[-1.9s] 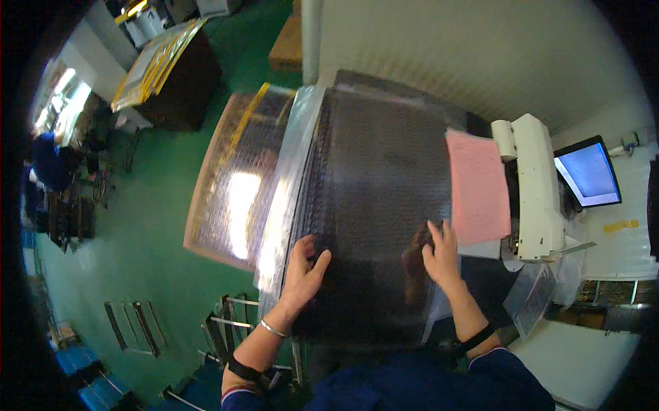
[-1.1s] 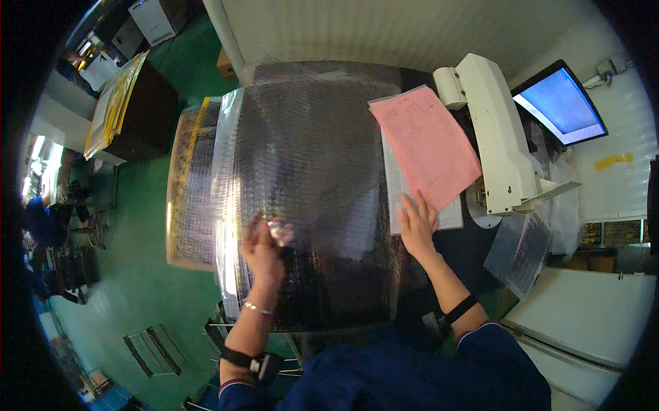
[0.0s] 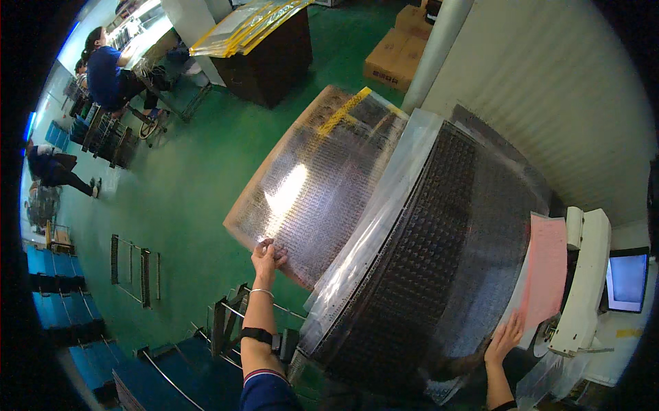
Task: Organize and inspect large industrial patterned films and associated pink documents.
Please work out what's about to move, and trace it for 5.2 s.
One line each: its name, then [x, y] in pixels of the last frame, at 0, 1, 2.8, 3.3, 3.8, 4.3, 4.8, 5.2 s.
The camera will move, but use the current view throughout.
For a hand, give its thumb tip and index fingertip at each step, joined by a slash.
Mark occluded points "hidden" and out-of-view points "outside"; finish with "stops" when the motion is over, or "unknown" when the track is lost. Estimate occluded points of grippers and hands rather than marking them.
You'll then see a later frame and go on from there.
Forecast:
translucent patterned film: [314, 190] [366, 209] hidden hidden hidden hidden hidden hidden
translucent patterned film: [489, 247] [474, 285] [319, 191] [305, 207] stops
black grid-patterned film sheets: [417, 262] [417, 262] [417, 262] [417, 262] [417, 262] [443, 286] [455, 275] [564, 264]
left hand: [271, 244]/[269, 239] [429, 369]/[423, 357] [262, 250]/[259, 244] [268, 286]/[262, 277] [317, 353]/[311, 340] [340, 369]/[329, 360] [381, 389]/[392, 383] [373, 365]/[369, 340]
right hand: [504, 327]/[515, 313] [466, 363]/[484, 351] [480, 357]/[488, 346] [480, 355]/[491, 344] [403, 394]/[426, 370] [396, 400]/[421, 371] [475, 390]/[479, 384] [584, 388]/[591, 379]

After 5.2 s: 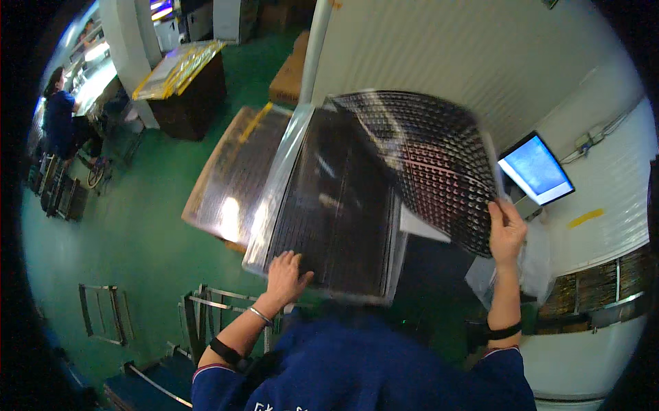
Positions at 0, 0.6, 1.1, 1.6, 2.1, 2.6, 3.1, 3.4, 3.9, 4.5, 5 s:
black grid-patterned film sheets: [432, 159] [474, 121] [433, 132] [429, 151] [386, 132] [428, 132] [448, 154] [413, 28] [364, 37] [354, 65] [312, 89]
left hand: [312, 272]/[301, 251] [289, 168]/[291, 180] [241, 204]/[246, 200] [234, 206]/[249, 196] [223, 192]/[246, 188] [218, 196]/[217, 185] [421, 122]/[426, 76] outside [106, 30]/[114, 14] outside [148, 131]/[153, 116]
right hand: [493, 207]/[496, 200] [604, 204]/[598, 191] [590, 184]/[580, 174] [590, 182]/[583, 171] [590, 187]/[584, 176] [590, 187]/[584, 178] [587, 170]/[589, 159] [609, 163]/[636, 155] [461, 242]/[453, 214] [429, 255]/[412, 237] [503, 166]/[503, 149]

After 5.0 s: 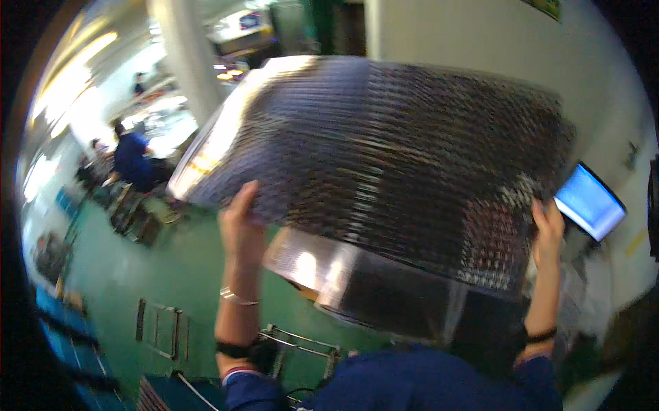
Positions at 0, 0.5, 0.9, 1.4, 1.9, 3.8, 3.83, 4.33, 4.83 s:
black grid-patterned film sheets: [376, 159] [429, 205] [430, 205] [423, 213] [367, 244] [302, 239] stops
dark fine-patterned film sheets: [396, 298] [396, 298] [396, 298] [396, 298] [396, 298] [396, 298] [388, 245] [403, 236] [484, 209]
left hand: [253, 189]/[256, 178] [268, 251]/[274, 244] [265, 254]/[272, 247] [250, 257]/[259, 251] [263, 306]/[264, 296] [336, 318]/[334, 319] [337, 317]/[334, 318] [375, 288]/[372, 300] [401, 273]/[405, 276]
right hand: [535, 204]/[535, 188] [535, 187]/[529, 179] [534, 188]/[528, 181] [541, 190]/[535, 182] [478, 192]/[471, 184] [416, 346]/[425, 320] [416, 346]/[425, 320] [423, 323]/[422, 304] [546, 238]/[549, 232]

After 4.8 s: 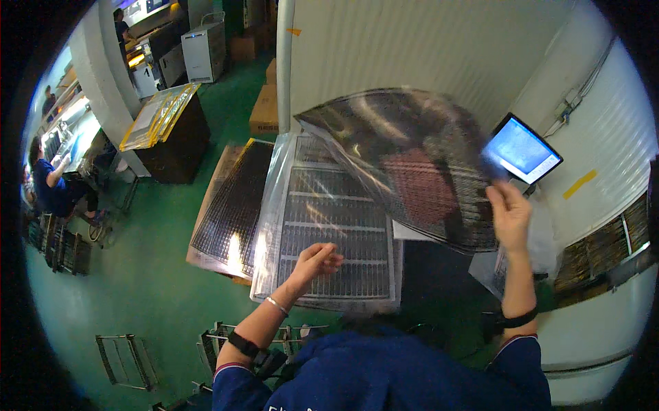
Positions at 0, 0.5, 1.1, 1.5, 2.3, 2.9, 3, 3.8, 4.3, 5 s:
dark fine-patterned film sheets: [412, 164] [454, 124] [456, 130] [456, 134] [395, 129] [386, 132] [387, 134] [439, 146] [397, 92] [295, 59]
left hand: [330, 245]/[334, 246] [307, 180]/[309, 179] [250, 192]/[254, 183] [249, 197]/[253, 190] [303, 233]/[286, 205] [330, 242]/[311, 209] [332, 241]/[314, 209] [347, 217]/[338, 179] [330, 85]/[327, 79] [126, 137]/[131, 126]
right hand: [489, 191]/[491, 185] [593, 182]/[589, 166] [575, 159]/[569, 142] [569, 156]/[561, 140] [590, 189]/[593, 177] [596, 193]/[596, 183] [598, 195]/[598, 186] [571, 174]/[569, 156] [548, 151]/[568, 130] [491, 159]/[464, 127]

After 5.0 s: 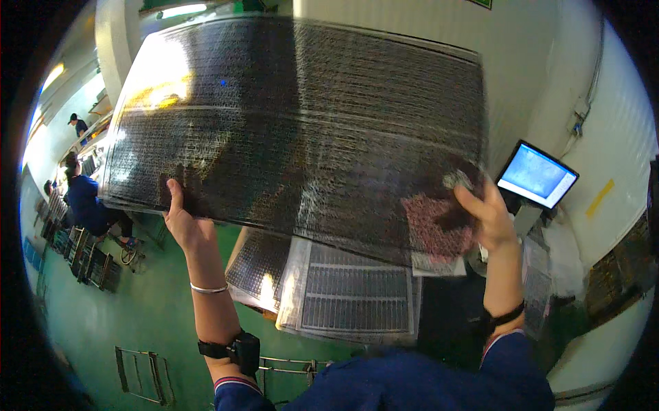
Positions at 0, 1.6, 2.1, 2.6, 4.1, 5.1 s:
dark fine-patterned film sheets: [299, 128] [378, 208] [364, 210] [362, 207] [246, 242] [273, 244]
left hand: [173, 178]/[177, 169] [255, 274]/[265, 271] [257, 275]/[266, 276] [256, 274]/[265, 271] [201, 336]/[199, 328] [265, 301]/[265, 305]
right hand: [474, 190]/[451, 164] [588, 195]/[584, 182] unknown

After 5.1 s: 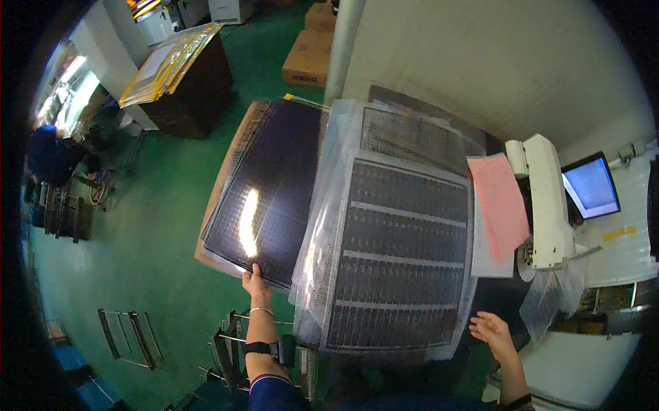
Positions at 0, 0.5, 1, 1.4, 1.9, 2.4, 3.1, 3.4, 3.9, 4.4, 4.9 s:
dark fine-patterned film sheets: [270, 190] [280, 298] stops
clear film with four patterned bands: [402, 257] [402, 257] [405, 262] [454, 225] [541, 182] [532, 206] [528, 201] [527, 202] [529, 203] [528, 202] [525, 195]
left hand: [256, 264]/[256, 269] [284, 313]/[277, 307] [346, 341]/[340, 351] [397, 333]/[402, 327] [397, 319]/[395, 299] [314, 338]/[317, 317] [301, 347]/[308, 334] [300, 350]/[304, 332] [303, 350]/[307, 334] [303, 351]/[307, 335] [316, 382]/[331, 364]
right hand: [480, 326]/[480, 315] [427, 359]/[437, 328] [415, 363]/[426, 331] [525, 302]/[527, 292] [606, 296]/[608, 281] [615, 288]/[614, 272] [620, 285]/[621, 266] [621, 283]/[621, 263] [622, 283]/[622, 263] [621, 280]/[621, 260] [619, 275]/[619, 254]

